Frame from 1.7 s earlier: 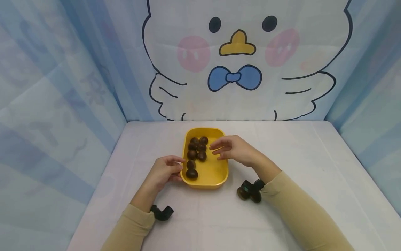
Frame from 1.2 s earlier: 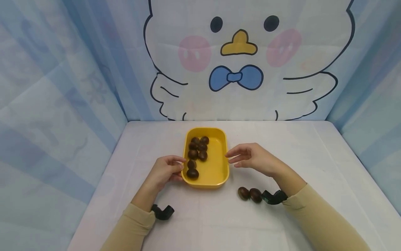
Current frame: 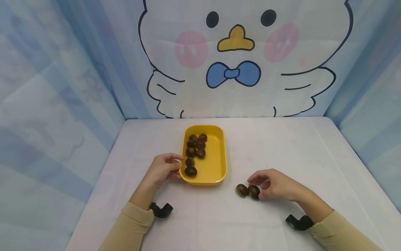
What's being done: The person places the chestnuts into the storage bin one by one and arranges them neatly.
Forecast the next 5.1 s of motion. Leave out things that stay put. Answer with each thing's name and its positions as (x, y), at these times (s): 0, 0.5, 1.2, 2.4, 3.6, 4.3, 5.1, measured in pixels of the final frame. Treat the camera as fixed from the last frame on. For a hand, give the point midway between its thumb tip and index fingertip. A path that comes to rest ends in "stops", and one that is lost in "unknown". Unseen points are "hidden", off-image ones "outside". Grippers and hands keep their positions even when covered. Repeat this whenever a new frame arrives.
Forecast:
dark brown chestnut: (254, 191) (256, 190) (252, 179) (215, 153) (202, 159) (200, 165) (200, 163)
right hand: (253, 189) (256, 192) (252, 179) (215, 153) (203, 159) (202, 160) (208, 149)

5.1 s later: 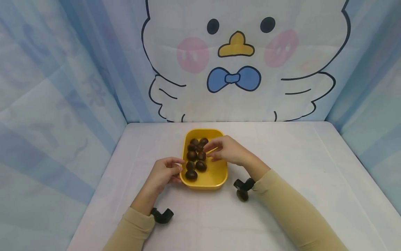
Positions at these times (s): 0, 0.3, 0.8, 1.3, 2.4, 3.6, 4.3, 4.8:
brown chestnut: (242, 195) (242, 195) (242, 195) (242, 195) (242, 194) (236, 177) (214, 165) (207, 168)
right hand: (208, 153) (215, 152) (232, 160) (243, 175) (240, 193) (235, 176) (214, 162) (207, 166)

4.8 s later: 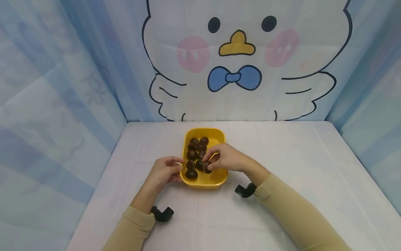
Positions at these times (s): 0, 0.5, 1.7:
brown chestnut: (207, 167) (205, 170) (200, 181)

